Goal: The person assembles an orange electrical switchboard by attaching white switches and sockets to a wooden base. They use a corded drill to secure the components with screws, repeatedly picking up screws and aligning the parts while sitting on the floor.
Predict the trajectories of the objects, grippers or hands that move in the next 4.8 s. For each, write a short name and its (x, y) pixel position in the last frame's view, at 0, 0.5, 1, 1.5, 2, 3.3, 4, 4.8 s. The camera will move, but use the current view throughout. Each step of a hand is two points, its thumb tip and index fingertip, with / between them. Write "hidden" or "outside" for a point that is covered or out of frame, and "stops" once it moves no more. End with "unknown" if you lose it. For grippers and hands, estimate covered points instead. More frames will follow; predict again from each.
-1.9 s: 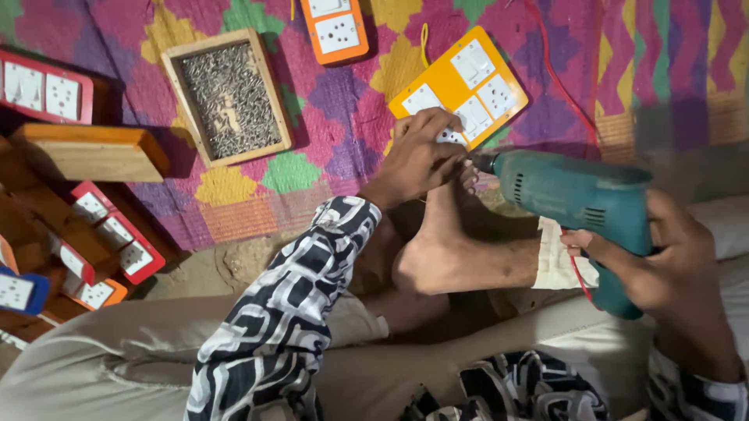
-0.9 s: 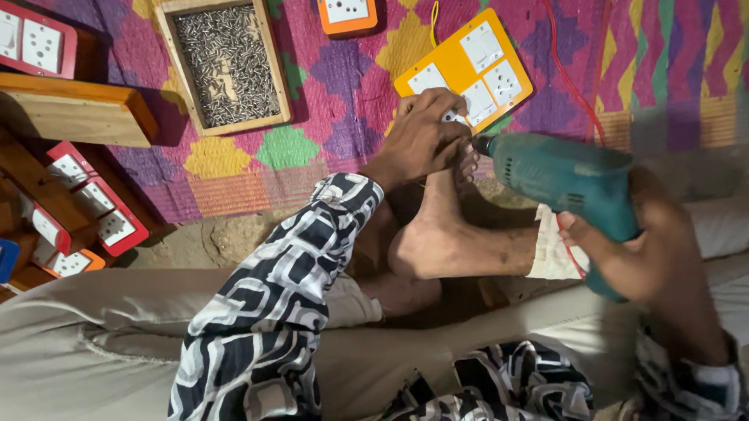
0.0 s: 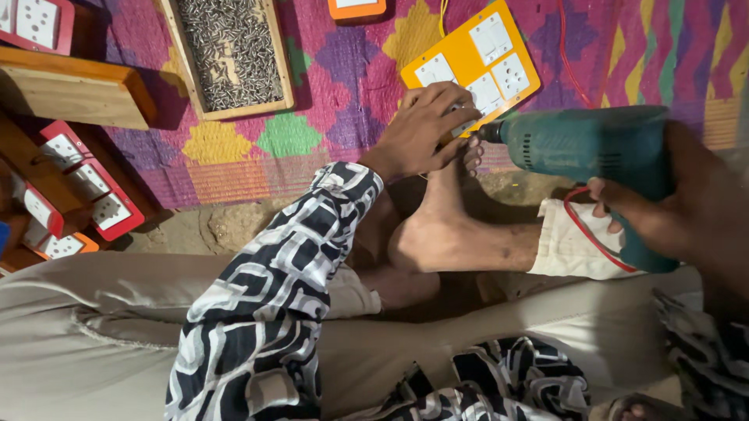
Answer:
teal corded drill: (591, 150) (578, 146) (569, 144) (579, 138) (570, 143) (559, 138) (645, 130) (633, 154)
left hand: (458, 148)/(476, 113) (457, 148)/(476, 113) (460, 148)/(479, 114) (461, 146)/(478, 112) (466, 152)/(481, 112) (445, 137)/(470, 45) (388, 101)/(379, 36) (521, 9)/outside
right hand: (593, 184)/(615, 148) (584, 193)/(620, 138) (575, 195)/(608, 127) (581, 188)/(614, 127) (578, 190)/(614, 128) (585, 165)/(596, 113) (657, 165)/(673, 137) (640, 195)/(650, 156)

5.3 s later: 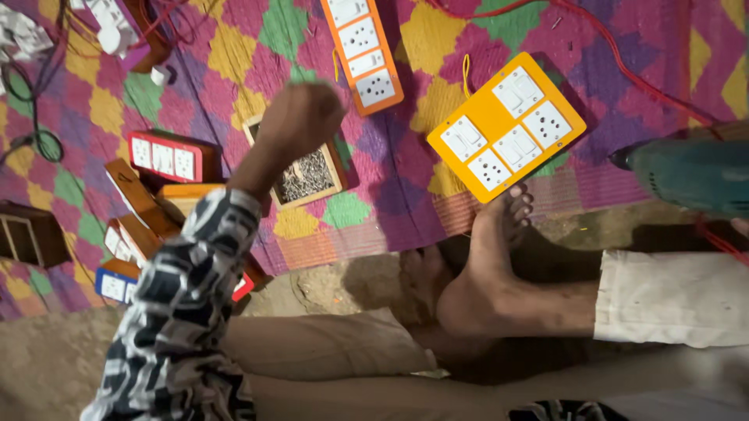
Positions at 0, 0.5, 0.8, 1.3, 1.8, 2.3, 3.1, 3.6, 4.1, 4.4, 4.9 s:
teal corded drill: (733, 171) (717, 166) (732, 172) (726, 166) (725, 164) (719, 165) (657, 143) (565, 127) (560, 129) (560, 131) (551, 141)
yellow-orange square switchboard: (506, 127) (506, 127) (506, 127) (506, 127) (512, 118) (514, 116) (516, 114) stops
small metal screw: hidden hidden hidden hidden (465, 99) (462, 99) (476, 92) (491, 88) stops
left hand: (345, 110)/(333, 111) (349, 152)/(343, 141) (353, 160)/(349, 142) (455, 106)/(452, 108) (460, 103)/(458, 97) (461, 108)/(467, 89) (470, 96)/(476, 85) (485, 86)/(486, 83) stops

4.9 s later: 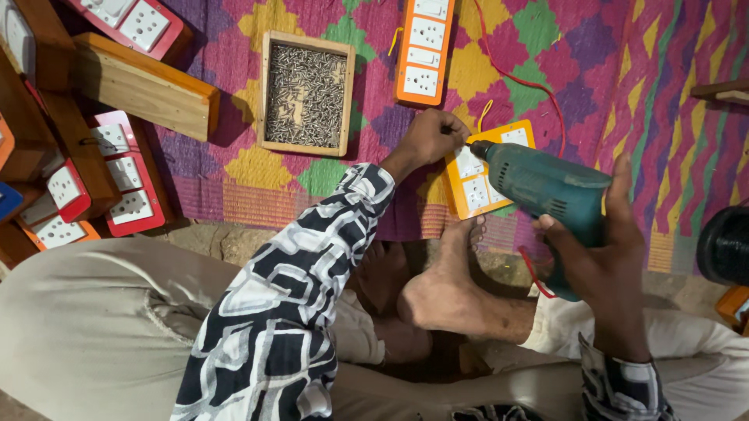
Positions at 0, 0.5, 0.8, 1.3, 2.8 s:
teal corded drill: (552, 189) (548, 169) (542, 148) (541, 120) (647, 207)
left hand: (462, 139)/(462, 139) (464, 137)/(463, 136) (461, 134)/(465, 134) (461, 136)/(468, 134) (438, 181)/(462, 131)
right hand: (548, 221)/(625, 158) (543, 198)/(612, 117) (539, 180)/(591, 87) (543, 154)/(575, 47) (658, 244)/(662, 229)

